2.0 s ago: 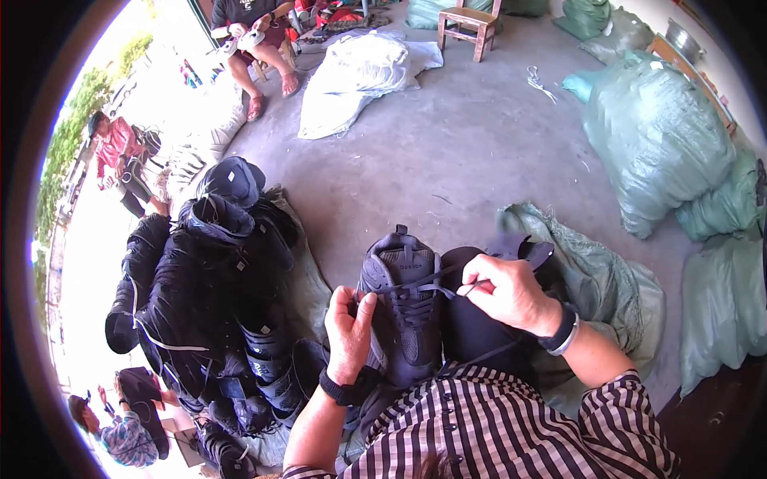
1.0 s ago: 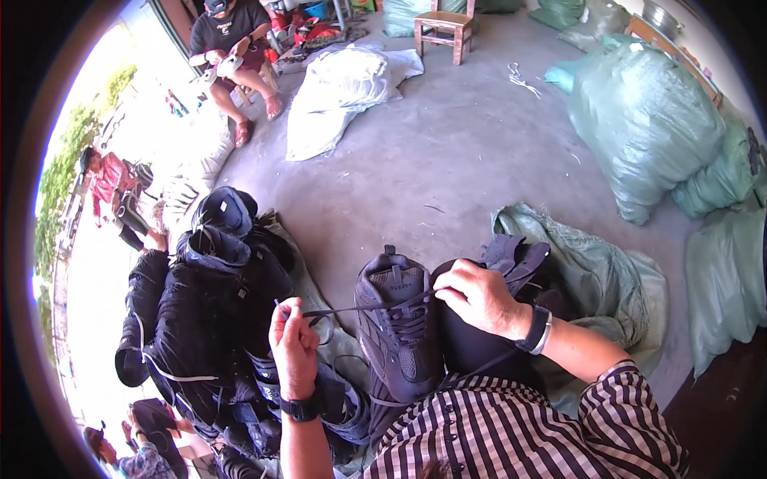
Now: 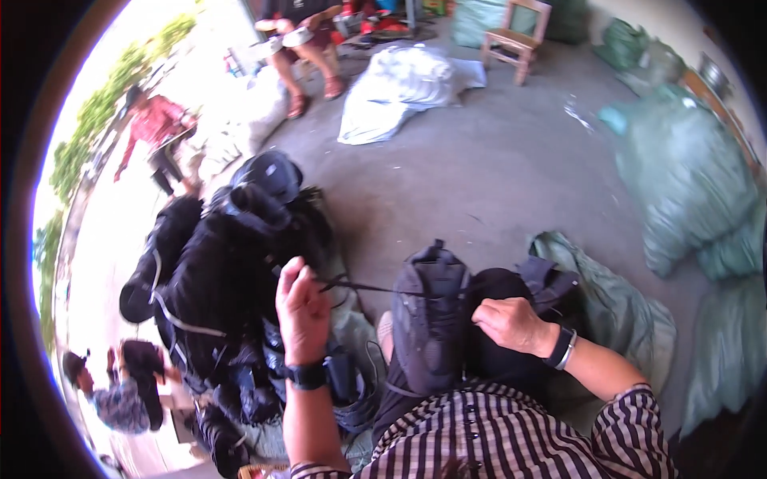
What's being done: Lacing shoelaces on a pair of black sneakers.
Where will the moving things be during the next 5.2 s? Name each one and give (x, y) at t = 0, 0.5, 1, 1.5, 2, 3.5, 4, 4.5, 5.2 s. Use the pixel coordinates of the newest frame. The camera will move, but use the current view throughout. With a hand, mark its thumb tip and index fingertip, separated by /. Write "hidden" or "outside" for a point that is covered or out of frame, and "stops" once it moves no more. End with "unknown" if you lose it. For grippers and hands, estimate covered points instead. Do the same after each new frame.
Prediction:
black sneaker upper: (431, 321) (431, 322) (436, 320) (438, 321) (436, 321) (438, 337) (436, 333) (462, 343) (435, 321)
black shoelace: (429, 297) (438, 310) (442, 307) (442, 310) (441, 311) hidden (431, 303) (479, 322) (437, 307)
left hand: (303, 269)/(302, 260) (334, 300)/(344, 301) (391, 296)/(393, 290) (406, 304)/(410, 313) (409, 304)/(411, 315) (457, 274)/(451, 282) (430, 275)/(433, 277) (490, 325)/(497, 319) (320, 270)/(340, 264)
right hand: (481, 321)/(483, 320) (508, 315)/(510, 312) (487, 292)/(485, 291) (476, 303)/(482, 302) (471, 305)/(476, 304) (474, 288)/(481, 289) (427, 299)/(430, 298) (507, 309)/(509, 304) (492, 257)/(488, 261)

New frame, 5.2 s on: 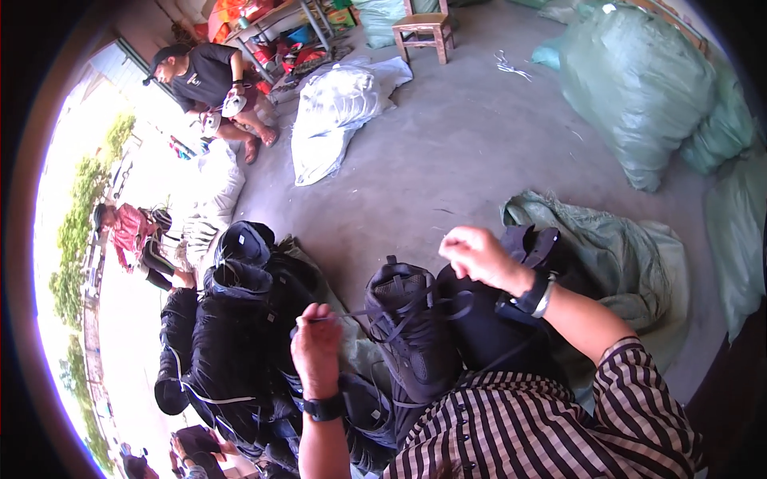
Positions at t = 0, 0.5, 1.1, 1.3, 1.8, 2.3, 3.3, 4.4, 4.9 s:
left hand: (297, 319)/(313, 307) (248, 342)/(254, 323) (351, 320)/(366, 324) (370, 323)/(381, 340) (359, 320)/(367, 321) (380, 319)/(383, 335) (380, 310)/(385, 328) (372, 304)/(380, 323) (378, 310)/(373, 315)
right hand: (445, 250)/(443, 256) (477, 299)/(475, 300) (440, 294)/(447, 292) (438, 292)/(442, 290) (434, 293)/(441, 289) (437, 293)/(435, 289) (395, 298)/(391, 293) (403, 305)/(385, 297) (400, 308)/(381, 296)

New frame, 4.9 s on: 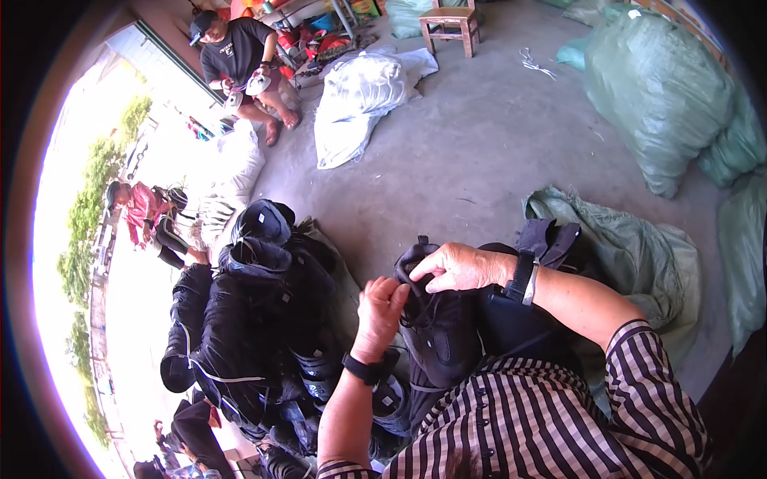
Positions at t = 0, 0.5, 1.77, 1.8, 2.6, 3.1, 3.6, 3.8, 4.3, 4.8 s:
black sneaker upper: (439, 316) (443, 319) (440, 313) (440, 314) (439, 315) (441, 310) (431, 320) (432, 316) (390, 318) (314, 300)
black shoelace: (427, 302) (431, 306) (449, 300) (449, 299) (448, 297) (444, 300) (430, 307) (429, 306) (347, 306) (294, 306)
left hand: (406, 289)/(400, 295) (411, 282)/(411, 296) (396, 296)/(409, 304) (397, 295)/(410, 304) (393, 310)/(407, 307) (402, 310)/(412, 304) (398, 258)/(402, 257) (396, 268)/(401, 258) (333, 281)/(346, 271) (310, 319)/(329, 293)
right hand: (429, 288)/(411, 276) (423, 279)/(421, 275) (490, 307)/(495, 308) (489, 307)/(496, 307) (485, 275)/(491, 288) (477, 288)/(485, 296) (471, 307)/(467, 297) (476, 287)/(469, 278) (461, 259)/(452, 263) (415, 279)/(414, 274)

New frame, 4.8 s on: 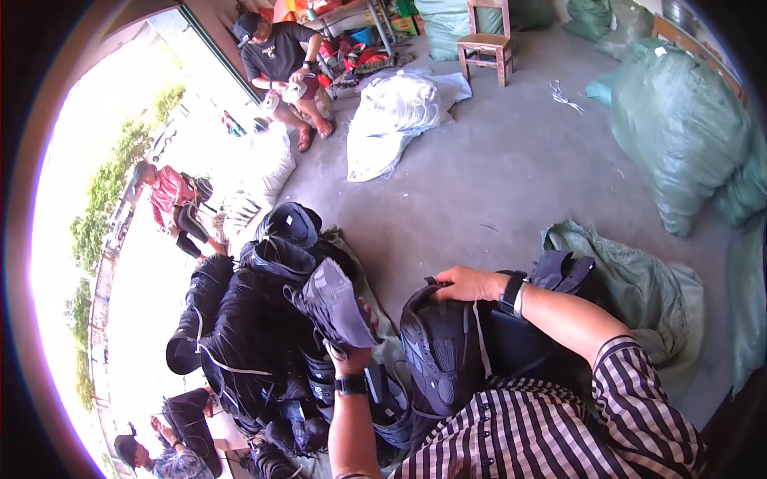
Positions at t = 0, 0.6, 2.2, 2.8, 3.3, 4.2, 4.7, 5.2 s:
black sneaker upper: (332, 305) hidden (418, 312) (405, 298) (369, 331) hidden hidden hidden
black sneaker upper: (441, 347) (456, 317) (542, 328) (504, 284) (557, 167) (449, 305) (461, 323) (459, 327)
black shoelace: (312, 309) hidden (386, 306) (379, 293) (346, 323) hidden hidden hidden
left hand: (326, 323)/(347, 301) (419, 281)/(426, 279) (370, 289)/(384, 281) (363, 297)/(376, 288) (370, 344)/(365, 330) (423, 289)/(433, 283) (418, 311)/(427, 301) (467, 325)/(426, 280)
right hand: (432, 296)/(430, 291) (453, 260)/(446, 253) (549, 246)/(532, 226) (514, 228)/(505, 211) (611, 156)/(619, 139) (465, 245)/(459, 239) (460, 265)/(461, 258) (447, 266)/(455, 260)

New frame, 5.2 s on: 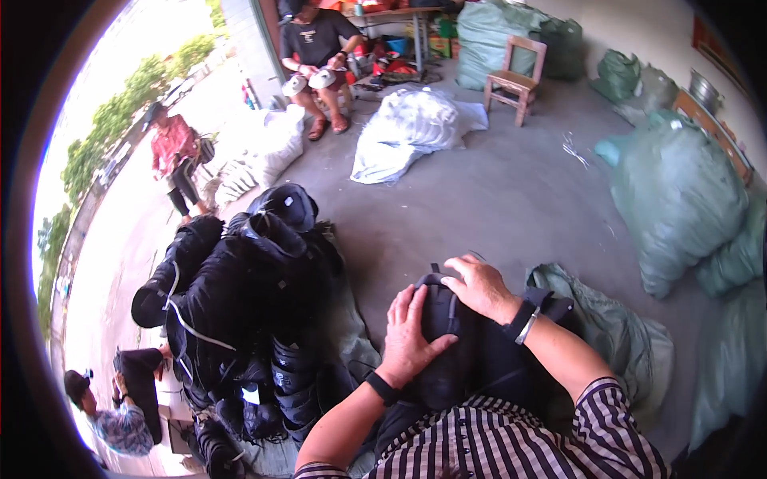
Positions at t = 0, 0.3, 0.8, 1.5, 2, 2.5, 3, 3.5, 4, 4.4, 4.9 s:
black shoelace: (501, 387) (501, 387) (501, 387) hidden hidden (515, 335) (513, 338) (489, 375) (479, 349) (462, 343) (463, 351)
left hand: (453, 339)/(423, 286) (446, 355)/(418, 301) (444, 395)/(429, 353) (444, 329)/(412, 295) (456, 376)/(428, 331) (473, 364)/(474, 381) (452, 370)/(450, 367) (477, 376)/(474, 376) (466, 398)/(461, 396) (471, 398)/(468, 396) (442, 353)/(426, 351)
right hand: (444, 279)/(451, 275) (462, 300)/(462, 295) (470, 306)/(464, 295) (450, 315)/(453, 274) (503, 391)/(499, 377) (596, 288)/(589, 290) (578, 283)/(575, 281) (503, 374)/(496, 369) (490, 340)/(486, 347) (466, 329)/(465, 336) (468, 352)/(472, 351)

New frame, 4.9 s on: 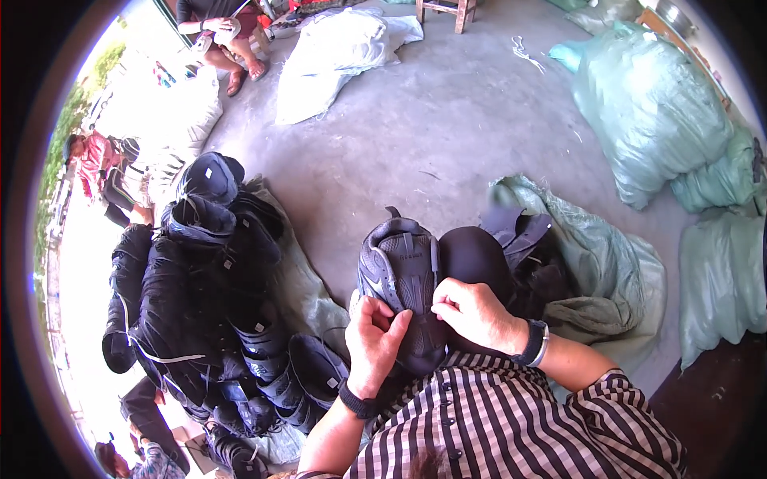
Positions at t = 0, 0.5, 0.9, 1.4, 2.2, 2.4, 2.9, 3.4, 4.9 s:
black shoelace: (429, 311) (431, 311) (427, 309) (428, 311) (414, 311) (420, 308) (388, 307) (400, 319) (392, 286)
left hand: (407, 313)/(387, 315) (408, 314)/(386, 316) (409, 313)/(387, 316) (405, 322)/(388, 317) (405, 320)/(404, 311) (409, 314)/(406, 310) (289, 283)/(297, 287) (179, 398)/(183, 398) (343, 291)/(350, 284)
right hand: (436, 308)/(441, 305) (438, 306)/(441, 305) (432, 305)/(437, 306) (434, 312)/(437, 303) (422, 309)/(423, 305) (426, 310)/(425, 306) (468, 330)/(464, 326) (661, 233)/(655, 216) (592, 200)/(571, 197)

